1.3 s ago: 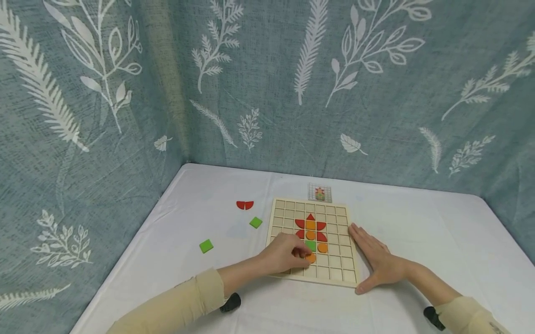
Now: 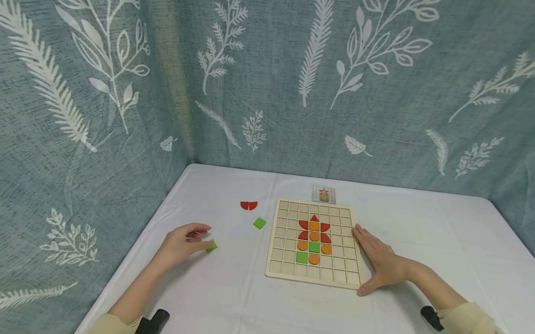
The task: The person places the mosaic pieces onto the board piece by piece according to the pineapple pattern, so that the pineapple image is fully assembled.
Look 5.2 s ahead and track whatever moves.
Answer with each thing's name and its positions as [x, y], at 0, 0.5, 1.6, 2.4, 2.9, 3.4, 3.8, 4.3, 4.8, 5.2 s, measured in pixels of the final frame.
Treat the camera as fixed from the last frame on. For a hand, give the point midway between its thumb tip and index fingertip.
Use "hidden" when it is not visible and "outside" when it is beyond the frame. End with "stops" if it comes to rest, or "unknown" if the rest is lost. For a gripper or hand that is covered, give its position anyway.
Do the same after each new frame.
green square tile: [211, 246] [209, 245] [233, 240] [312, 246] [324, 261] stops
left hand: [204, 234] [201, 243] [222, 240] [298, 247] [310, 258] [313, 258] [293, 234] [254, 218] [249, 221] [239, 208]

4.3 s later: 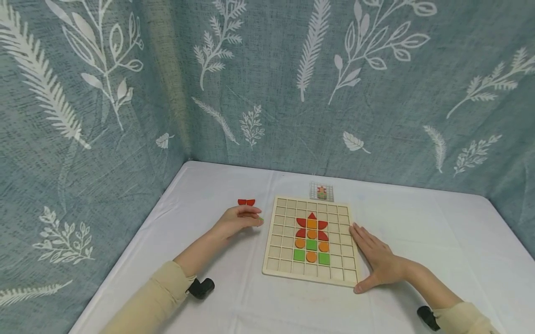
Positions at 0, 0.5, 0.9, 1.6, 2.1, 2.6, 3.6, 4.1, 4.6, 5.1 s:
red quarter-circle tile: [242, 202] [242, 202] [242, 202] [244, 203] [244, 204] [262, 213] [300, 266] stops
left hand: [252, 216] [247, 218] [237, 205] [236, 204] [237, 204] [254, 213] [290, 264] [290, 265] [289, 264] [268, 230]

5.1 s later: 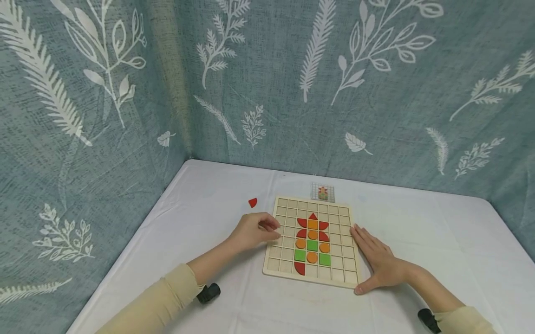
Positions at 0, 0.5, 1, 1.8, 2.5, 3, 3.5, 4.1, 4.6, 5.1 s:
green square tile: [258, 221] [258, 221] [258, 221] [261, 218] [304, 245] [310, 269] stops
left hand: [269, 230] [248, 217] [249, 220] [252, 218] [292, 244] [299, 268] [300, 267] [298, 256] [251, 203] [240, 200]

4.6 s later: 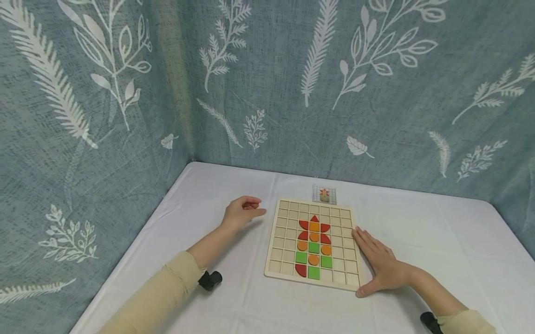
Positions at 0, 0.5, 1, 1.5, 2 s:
red quarter-circle tile: [254, 205] [254, 204] [254, 205] [255, 204] [293, 231]
left hand: [253, 205] [242, 202] [244, 205] [245, 205] [281, 231]

